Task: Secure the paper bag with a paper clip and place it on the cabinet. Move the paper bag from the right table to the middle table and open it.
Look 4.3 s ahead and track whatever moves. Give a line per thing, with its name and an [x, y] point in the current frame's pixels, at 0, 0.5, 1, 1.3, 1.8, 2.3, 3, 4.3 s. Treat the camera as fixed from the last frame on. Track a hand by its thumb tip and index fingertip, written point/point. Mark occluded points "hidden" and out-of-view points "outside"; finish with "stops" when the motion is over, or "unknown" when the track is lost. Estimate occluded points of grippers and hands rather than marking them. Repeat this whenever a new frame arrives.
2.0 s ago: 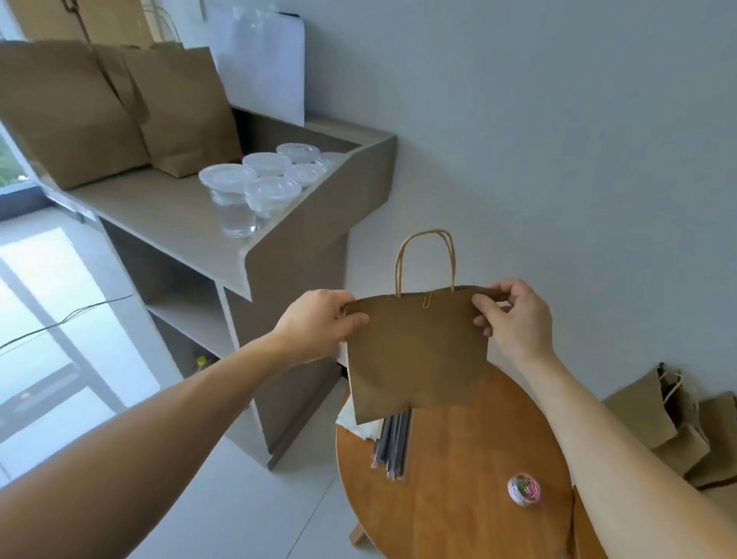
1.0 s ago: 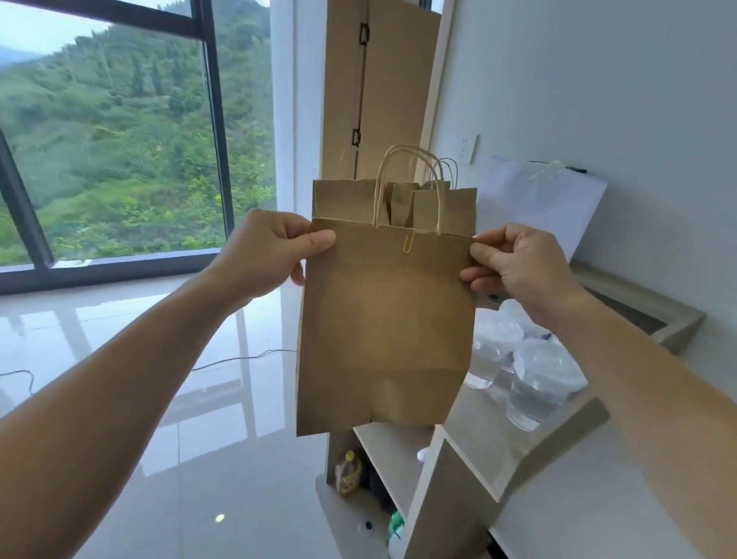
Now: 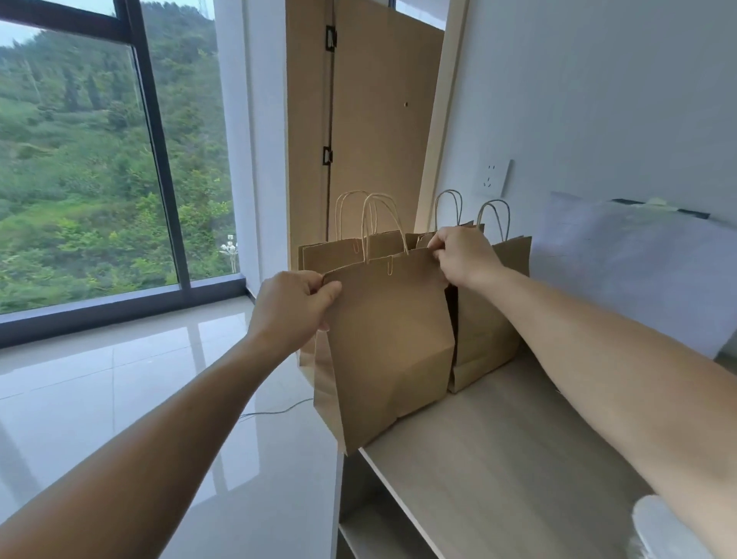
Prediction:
brown paper bag with yellow clip: [386, 343] [398, 339] [401, 340] [417, 347] stops
left hand: [334, 281]/[328, 303] [353, 280]/[341, 308] [354, 280]/[352, 289] [412, 299]/[405, 262] outside unknown
right hand: [440, 249]/[429, 249] [459, 249]/[441, 241] [444, 278]/[444, 246] [497, 316]/[504, 282] outside unknown

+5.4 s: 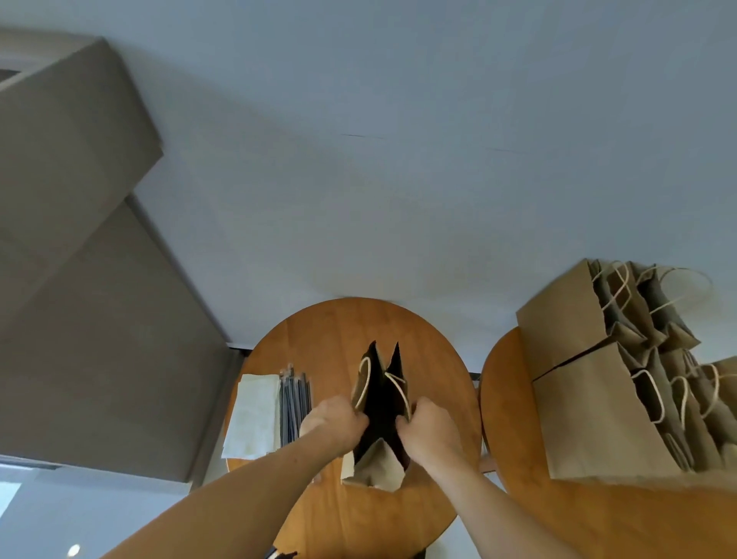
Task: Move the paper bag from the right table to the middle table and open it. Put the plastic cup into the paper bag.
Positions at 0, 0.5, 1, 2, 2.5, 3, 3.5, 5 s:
clear lidded plastic cup: outside outside outside outside outside outside [6, 36] [393, 356]
left hand: [360, 413]/[351, 421] [350, 421]/[338, 414] [340, 400]/[327, 356] outside outside outside outside [342, 399]/[343, 428]
right hand: [398, 410]/[405, 416] [404, 420]/[414, 415] [398, 393]/[406, 353] outside outside outside outside [378, 360]/[417, 311]

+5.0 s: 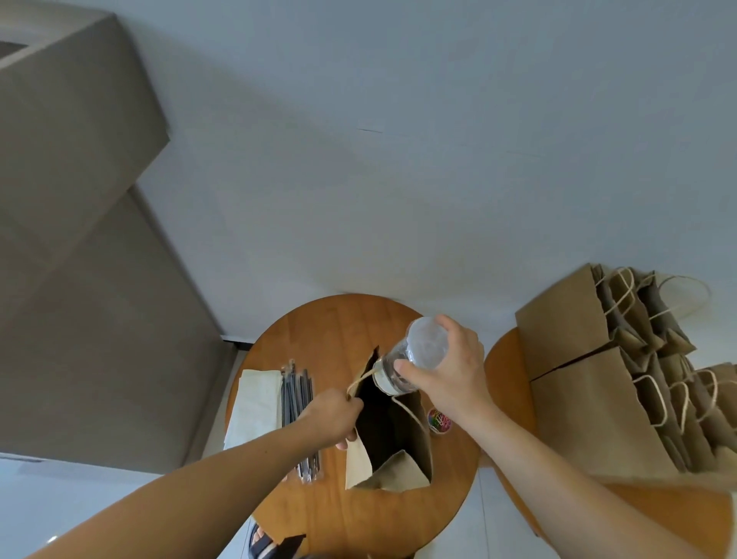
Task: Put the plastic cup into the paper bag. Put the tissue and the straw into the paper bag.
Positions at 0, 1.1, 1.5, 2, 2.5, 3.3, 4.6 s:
brown paper bag: [388, 432] [403, 424] [403, 427] [393, 432] [386, 427] stops
clear lidded plastic cup: [409, 357] [371, 431] [366, 434] [383, 430] stops
left hand: [354, 398]/[355, 428] [343, 402]/[346, 405] [344, 403]/[346, 406] [360, 414]/[353, 387] [270, 360]/[267, 360] [223, 405]/[218, 397] [242, 403]/[245, 403]
right hand: [396, 362]/[434, 313] [369, 439]/[369, 397] [365, 459]/[367, 398] [392, 388]/[399, 379] [307, 343]/[313, 331] [264, 416]/[275, 413] [312, 430]/[322, 424]

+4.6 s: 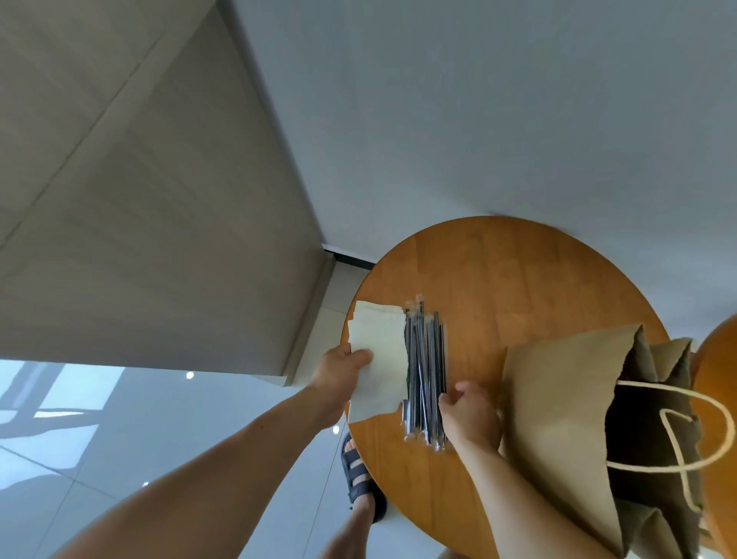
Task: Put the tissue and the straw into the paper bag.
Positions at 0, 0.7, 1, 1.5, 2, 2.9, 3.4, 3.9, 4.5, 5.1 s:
brown paper bag: [599, 438] [599, 438] [599, 438] [599, 438] [599, 438] [599, 438] [585, 458] [602, 474] [614, 463] [619, 446]
white tissue: [378, 360] [393, 357] [440, 327] [532, 307] [635, 292] outside [688, 313] [633, 428] [569, 443] [586, 445]
wrapped black straw: hidden [446, 348] [462, 336] [571, 337] [695, 312] outside [731, 326] [660, 427] [575, 463] [589, 452]
left hand: [370, 352]/[371, 350] [388, 333]/[387, 331] [425, 312]/[437, 315] [563, 312]/[554, 293] [691, 279]/[672, 267] [696, 342]/[677, 281] [593, 429]/[567, 453] [578, 406]/[577, 457] [573, 439]/[557, 469] [566, 419]/[554, 450]
right hand: [445, 393]/[455, 385] [439, 379]/[435, 373] [449, 379]/[448, 375] [524, 361]/[527, 368] [640, 354]/[658, 347] outside [704, 326]/[700, 316] [652, 435]/[649, 430] [580, 426]/[569, 429] [581, 421]/[590, 413]

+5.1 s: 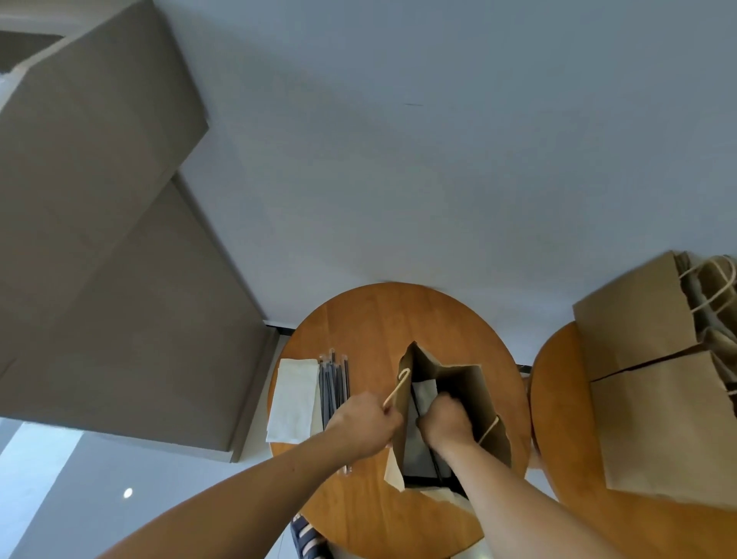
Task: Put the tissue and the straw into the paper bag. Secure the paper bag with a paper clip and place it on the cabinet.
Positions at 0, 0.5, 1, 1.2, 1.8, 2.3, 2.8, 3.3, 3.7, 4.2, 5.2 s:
brown paper bag: [447, 426] [428, 432] [426, 435] [427, 432] [424, 473] [438, 463] [443, 450] stops
left hand: [393, 405]/[390, 428] [413, 423]/[407, 424] [451, 467]/[446, 439] [425, 441]/[421, 445] [408, 441]/[404, 456] [432, 425]/[425, 418] [428, 407]/[418, 416] [417, 412]/[416, 422] [415, 414]/[418, 422] [417, 411]/[422, 417] [421, 412]/[419, 424]
right hand: [422, 414]/[427, 407] [472, 361]/[480, 350] [444, 398]/[428, 404] [444, 411]/[423, 420] [448, 433]/[449, 429] [456, 424]/[461, 426] [505, 375]/[496, 381] [492, 419]/[495, 433] [488, 415]/[492, 431] [488, 416]/[493, 430] [493, 409]/[488, 412]

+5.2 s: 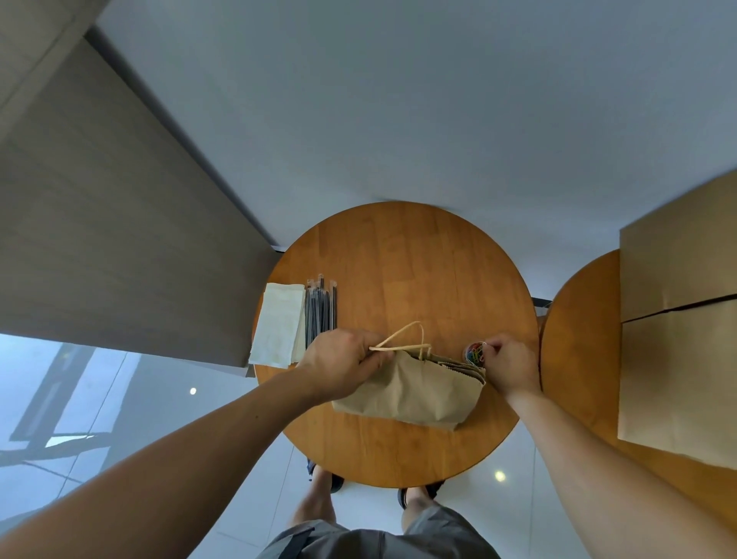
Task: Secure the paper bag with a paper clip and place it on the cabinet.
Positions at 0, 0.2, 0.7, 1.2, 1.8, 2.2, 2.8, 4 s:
brown paper bag: [409, 388] [409, 391] [385, 405] [395, 402] [392, 403] [390, 404] [395, 409] [368, 411]
small pale paper clip: [484, 347] [485, 308] [406, 377] [411, 355] [405, 354] [408, 363] [409, 371] [391, 379]
left hand: [386, 346]/[385, 358] [388, 345]/[384, 355] [387, 347]/[369, 365] [390, 352]/[385, 353] [393, 349]/[382, 358] [394, 350]/[381, 361] [396, 355]/[390, 364] [311, 362]/[314, 367]
right hand: [489, 346]/[483, 349] [485, 309]/[485, 299] [402, 380]/[397, 372] [412, 343]/[407, 341] [405, 343]/[404, 339] [406, 353]/[406, 347] [405, 360]/[416, 360] [451, 396]/[458, 404]

